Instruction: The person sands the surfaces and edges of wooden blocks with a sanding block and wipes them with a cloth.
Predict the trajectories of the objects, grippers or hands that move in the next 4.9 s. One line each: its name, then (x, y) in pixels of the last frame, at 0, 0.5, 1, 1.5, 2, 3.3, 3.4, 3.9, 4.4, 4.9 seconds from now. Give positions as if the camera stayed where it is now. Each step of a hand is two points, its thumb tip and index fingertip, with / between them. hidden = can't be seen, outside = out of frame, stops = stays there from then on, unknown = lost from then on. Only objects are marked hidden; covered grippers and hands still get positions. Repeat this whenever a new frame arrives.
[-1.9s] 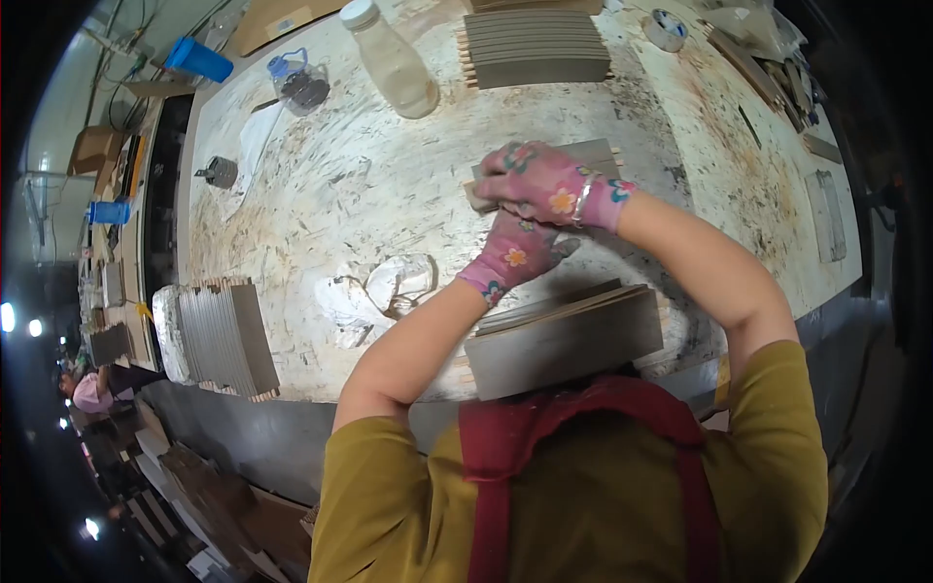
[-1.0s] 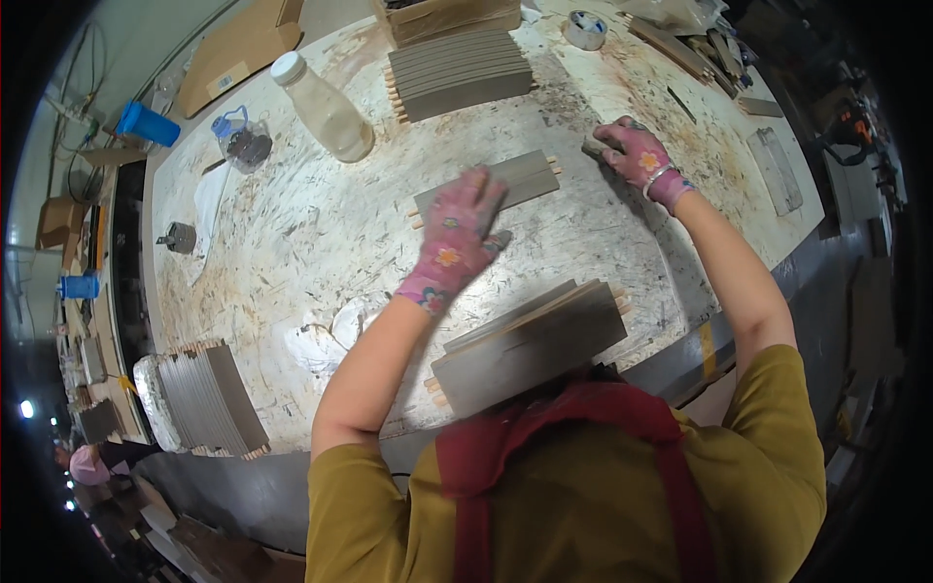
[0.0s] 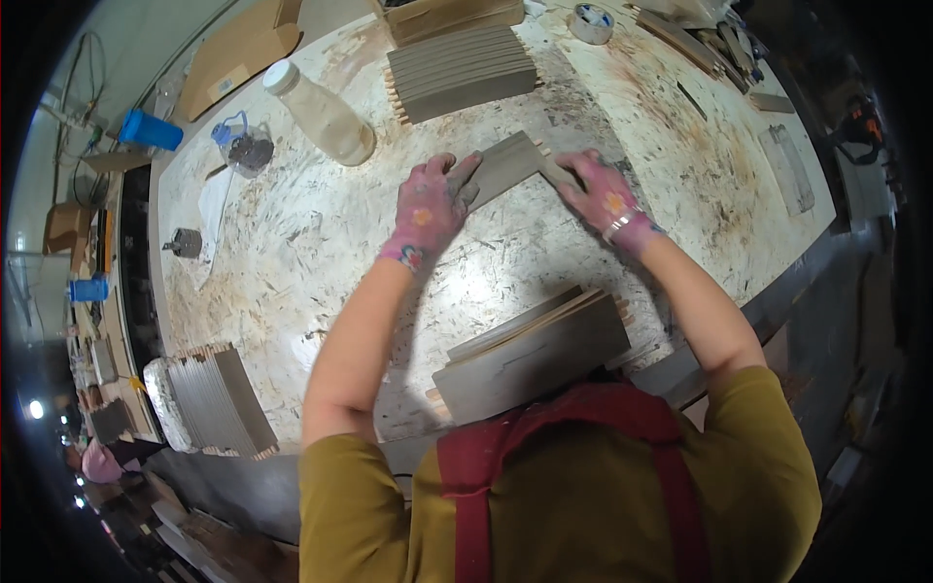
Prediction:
grey sanding block: (555, 172) (445, 224) (458, 180) (418, 169) (633, 146) (622, 211) (634, 211) (615, 256) (562, 244) (525, 215)
grey wooden slat with dowels: (488, 173) (486, 176) (478, 193) (484, 198) (475, 170) (543, 352) (530, 355) (525, 336) (463, 323) (372, 335)
stack of grey wooden slats: (531, 353) (531, 353) (531, 353) (531, 353) (531, 353) (531, 353) (531, 353) (530, 347) (472, 338) (403, 334)
left hand: (469, 191)/(472, 160) (461, 180)/(475, 156) (524, 205)/(517, 171) (536, 219)/(521, 177) (462, 206)/(459, 165) (484, 400)/(483, 323) (468, 410)/(401, 340) (478, 393)/(462, 364) (430, 376)/(419, 347) (361, 380)/(358, 360)
right hand: (563, 185)/(563, 160) (464, 235)/(448, 220) (490, 193)/(462, 179) (440, 176)/(413, 167) (641, 161)/(640, 133) (641, 224)/(622, 196) (652, 226)/(636, 199) (632, 267)/(613, 258) (579, 252)/(563, 245) (529, 229)/(531, 210)

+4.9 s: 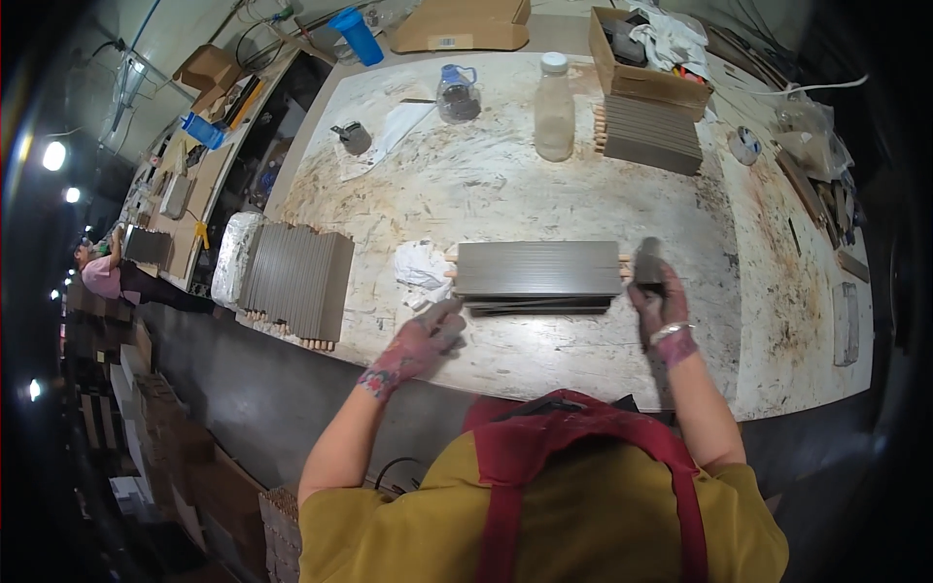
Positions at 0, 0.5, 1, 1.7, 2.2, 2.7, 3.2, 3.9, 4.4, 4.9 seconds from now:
grey sanding block: (649, 262) (480, 169) (373, 138) (355, 124) (376, 118) (373, 130) (375, 124) (371, 128) stops
left hand: (459, 329)/(460, 313) (260, 206)/(256, 206) (330, 133)/(331, 127) (333, 119)/(337, 119) (331, 122)/(334, 118) (345, 123)/(348, 119) (347, 128)/(348, 115) (344, 123)/(346, 112) (346, 131)/(346, 129) (346, 130)/(346, 129)
right hand: (649, 273)/(654, 261) (482, 175)/(490, 155) (374, 129)/(376, 133) (371, 123)/(352, 114) (375, 115)/(378, 113) (369, 126)/(375, 128) (375, 114)/(377, 122) (367, 120)/(373, 123) (372, 133)/(367, 121) (379, 136)/(366, 126)

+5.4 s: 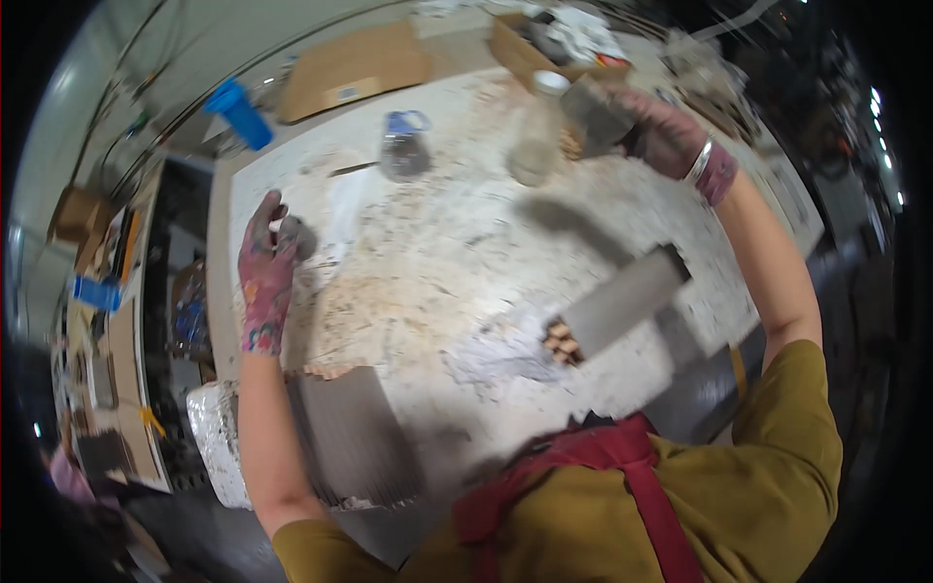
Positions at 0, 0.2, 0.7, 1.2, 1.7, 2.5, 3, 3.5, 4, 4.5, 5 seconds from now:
grey sanding block: (595, 114) (697, 179) (626, 259) (680, 244) (705, 263) (715, 284) (727, 265) (727, 287) (724, 306) (687, 322) (650, 287)
grey wooden slat with dowels: (624, 300) (624, 300) (606, 298) (591, 308) stops
stack of grey wooden slats: (620, 312) (620, 312) (594, 319) (566, 323) stops
row of grey wooden slats: (610, 133) (610, 133) (610, 133) (610, 133) (598, 134) (658, 222) (670, 226) stops
grey wooden slat with dowels: hidden hidden hidden hidden hidden (682, 271) (665, 292) (679, 314) (678, 313) (664, 317) (669, 318)
left hand: (293, 240)/(275, 197) (455, 278)/(442, 234) (586, 361)/(593, 281) (613, 152)/(602, 95) (598, 147)/(585, 102) (676, 215)/(655, 171) (669, 331)/(661, 299) (689, 338)/(684, 299) (686, 333)/(693, 299) (698, 376)/(695, 349) (704, 371)/(709, 333)
right hand: (627, 97)/(593, 92) (714, 175)/(693, 169) (637, 256)/(625, 248) (694, 240)/(672, 234) (717, 262)/(696, 252) (727, 283)/(708, 267) (742, 265)/(720, 252) (737, 287)/(724, 275) (725, 318)/(727, 295) (701, 332)/(688, 315) (663, 295)/(650, 283)

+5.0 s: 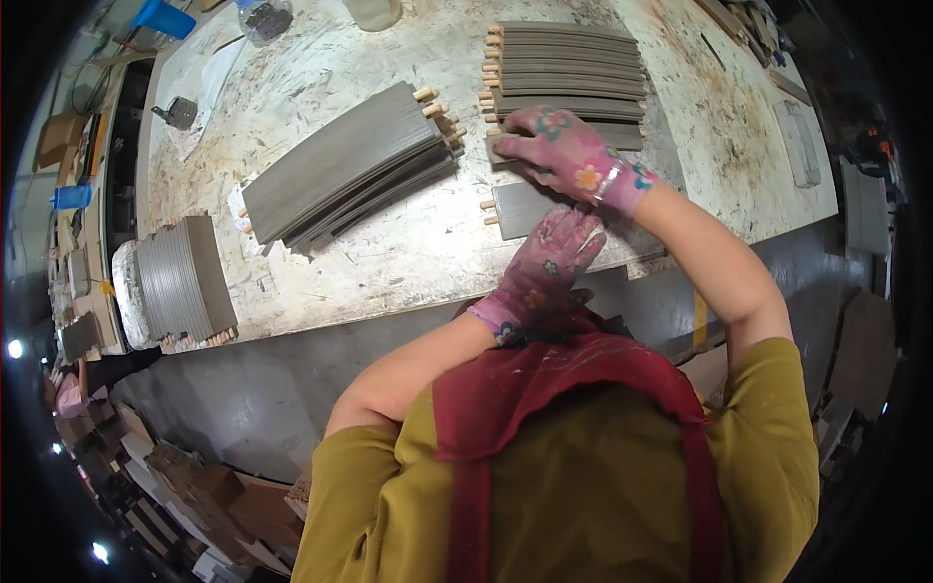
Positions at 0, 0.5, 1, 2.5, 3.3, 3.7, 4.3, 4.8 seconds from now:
grey sanding block: (499, 149) (496, 184) (670, 172) (603, 222) (620, 171) (470, 259) (608, 155) (588, 161)
grey wooden slat with dowels: (561, 206) (568, 204) (574, 201) (550, 206) (570, 198) (556, 214) (552, 222) (552, 222)
left hand: (587, 290)/(601, 240) (575, 281)/(587, 234) (577, 245)/(590, 191) (540, 215)/(555, 177) (585, 221)/(594, 188) (566, 247)/(575, 226) (435, 261)/(430, 227) (270, 240)/(237, 192)
right hand: (522, 164)/(495, 142) (511, 198)/(496, 173) (679, 184)/(678, 159) (610, 246)/(612, 214) (637, 192)/(631, 157) (503, 261)/(477, 252) (620, 163)/(615, 133) (603, 165)/(591, 141)

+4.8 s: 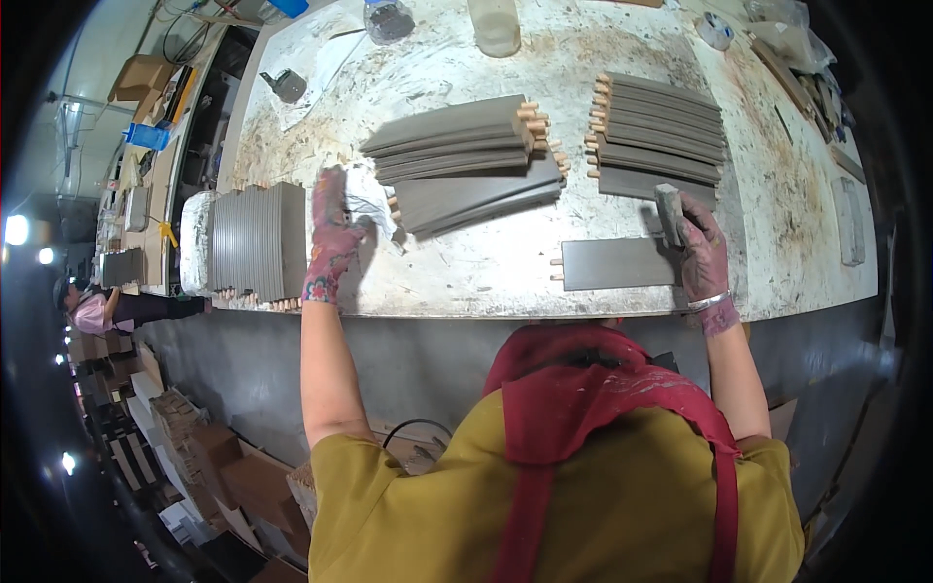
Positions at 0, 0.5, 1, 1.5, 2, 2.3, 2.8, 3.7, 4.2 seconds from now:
grey sanding block: (669, 214) (666, 220) (669, 220) (671, 220) (666, 222) (713, 216) (732, 213) (707, 253) (726, 227)
white cloth: (370, 204) (369, 212) (640, 253) (655, 258) (615, 273) (663, 242) (677, 263) (618, 274) (560, 276)
left hand: (362, 224)/(341, 171) (355, 242)/(339, 205) (607, 280)/(617, 250) (594, 278)/(596, 236) (557, 296)/(565, 267) (599, 276)/(601, 236) (683, 288)/(696, 277) (594, 284)/(600, 232) (571, 251)/(566, 232)
right hand: (683, 220)/(674, 197) (683, 227)/(672, 204) (684, 225)/(667, 203) (690, 219)/(669, 198) (683, 224)/(665, 206) (733, 225)/(717, 208) (745, 226)/(736, 212) (726, 257)/(710, 237) (745, 237)/(728, 219)

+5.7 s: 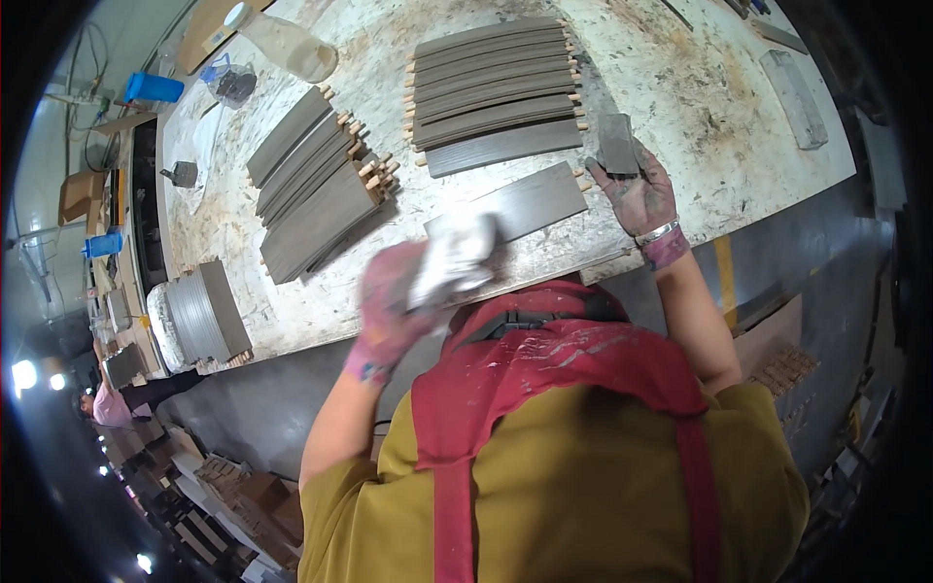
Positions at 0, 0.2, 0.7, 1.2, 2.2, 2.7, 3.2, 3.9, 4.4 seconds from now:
grey sanding block: (617, 144) (621, 143) (623, 145) (527, 157) (538, 157) (535, 157) (538, 158) (540, 154) (619, 147)
grey wooden slat with dowels: (510, 208) (510, 208) (510, 208) (502, 220) (511, 217) (511, 216) (512, 217) (510, 215) (481, 226)
white cloth: (455, 258) (336, 304) (285, 326) (289, 327) (427, 249) (315, 297) (408, 263) (324, 286) (302, 303)
left hand: (446, 286)/(441, 245) (325, 330)/(311, 302) (326, 310)/(307, 287) (434, 233)/(432, 227) (420, 240)/(414, 221) (309, 309)/(292, 286) (402, 264)/(393, 246) (336, 302)/(314, 276) (465, 278)/(444, 209)
right hand: (642, 151)/(624, 138) (649, 152)/(630, 134) (651, 153)/(630, 137) (546, 165)/(530, 141) (564, 151)/(540, 137) (560, 151)/(533, 139) (564, 150)/(540, 137) (564, 151)/(539, 136) (657, 166)/(618, 130)

